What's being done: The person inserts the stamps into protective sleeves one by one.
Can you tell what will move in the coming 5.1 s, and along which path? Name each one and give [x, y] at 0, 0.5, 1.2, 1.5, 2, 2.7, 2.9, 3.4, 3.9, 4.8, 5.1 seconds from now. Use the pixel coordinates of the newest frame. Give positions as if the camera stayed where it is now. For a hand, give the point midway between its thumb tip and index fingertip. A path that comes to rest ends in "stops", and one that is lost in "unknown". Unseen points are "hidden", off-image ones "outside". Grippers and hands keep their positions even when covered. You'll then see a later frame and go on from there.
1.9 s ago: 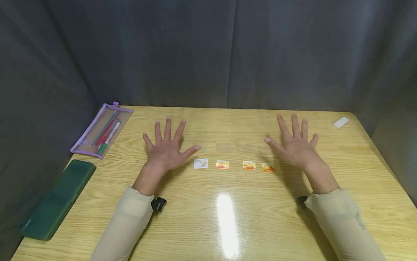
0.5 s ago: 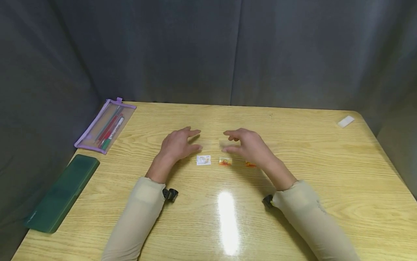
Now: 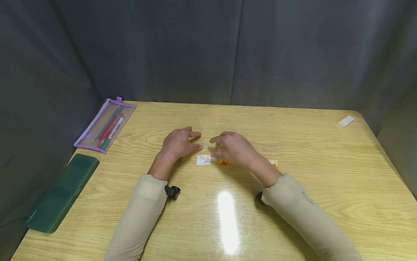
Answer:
white postage stamp: [204, 160] [204, 160] [203, 160] [202, 162] [215, 147] [235, 130] [237, 125] [236, 125] [236, 124] [233, 126] [232, 125]
clear plastic stamp sleeve: [205, 144] [205, 144] [205, 144] [203, 144] [201, 143] [210, 132] [215, 129] stops
left hand: [202, 139] [202, 141] [199, 142] [198, 144] [197, 143] [210, 132] [211, 128] [213, 129] [215, 128] stops
right hand: [212, 148] [208, 154] [207, 159] [207, 159] [218, 147] [237, 129] [240, 124] [239, 124] [238, 123] [237, 125] [236, 126]

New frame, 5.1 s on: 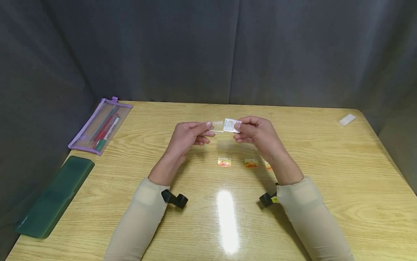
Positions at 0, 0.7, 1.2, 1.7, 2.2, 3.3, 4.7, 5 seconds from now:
clear plastic stamp sleeve: [215, 127] [215, 127] [214, 127] [215, 127] [215, 128] [215, 129] [217, 135] [217, 135]

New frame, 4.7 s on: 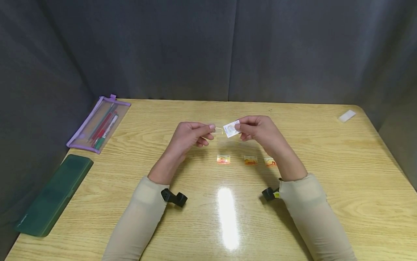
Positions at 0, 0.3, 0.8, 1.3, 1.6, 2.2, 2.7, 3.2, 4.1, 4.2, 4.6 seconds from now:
white postage stamp: [232, 129] [232, 127] [231, 130] [231, 130] [232, 130] [231, 129] [236, 125] [237, 125] [236, 124] [237, 124] [239, 120]
left hand: [215, 129] [214, 129] [215, 131] [215, 131] [216, 131] [217, 130] [220, 128] [222, 130] stops

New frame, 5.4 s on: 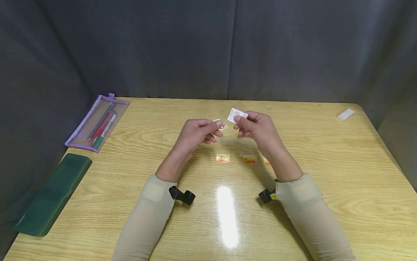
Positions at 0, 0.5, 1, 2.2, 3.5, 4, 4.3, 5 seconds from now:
white postage stamp: [237, 116] [237, 115] [236, 117] [233, 120] [232, 125] stops
right hand: [234, 120] [234, 119] [233, 121] [231, 125] [230, 128] [230, 128] stops

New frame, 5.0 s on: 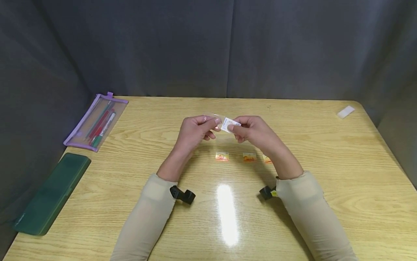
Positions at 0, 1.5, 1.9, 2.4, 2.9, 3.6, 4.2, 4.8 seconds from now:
right hand: [229, 130] [229, 126] [230, 127] [229, 127] [230, 128] [228, 128] [233, 120] [234, 122]

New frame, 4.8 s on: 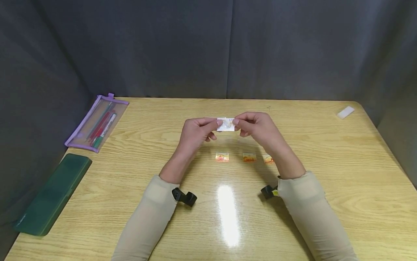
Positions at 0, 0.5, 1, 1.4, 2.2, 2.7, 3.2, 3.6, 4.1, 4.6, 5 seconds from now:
white postage stamp: [226, 124] [224, 125] [222, 125] [226, 122] [225, 122] [225, 122] [224, 122] [223, 122] [223, 122] [220, 122] [211, 125]
clear plastic stamp sleeve: [220, 124] [220, 125] [220, 125] [224, 122] [224, 122] [224, 122] [224, 122] [223, 122] [223, 122] [220, 122] [210, 125]
left hand: [222, 122] [222, 123] [223, 124] [221, 122] [222, 122] [222, 123] [222, 123] [223, 123] [219, 121] [211, 121] [203, 123]
right hand: [233, 123] [231, 124] [230, 123] [234, 121] [232, 122] [231, 122] [230, 123] [229, 124] [230, 121] [227, 123] [219, 124]

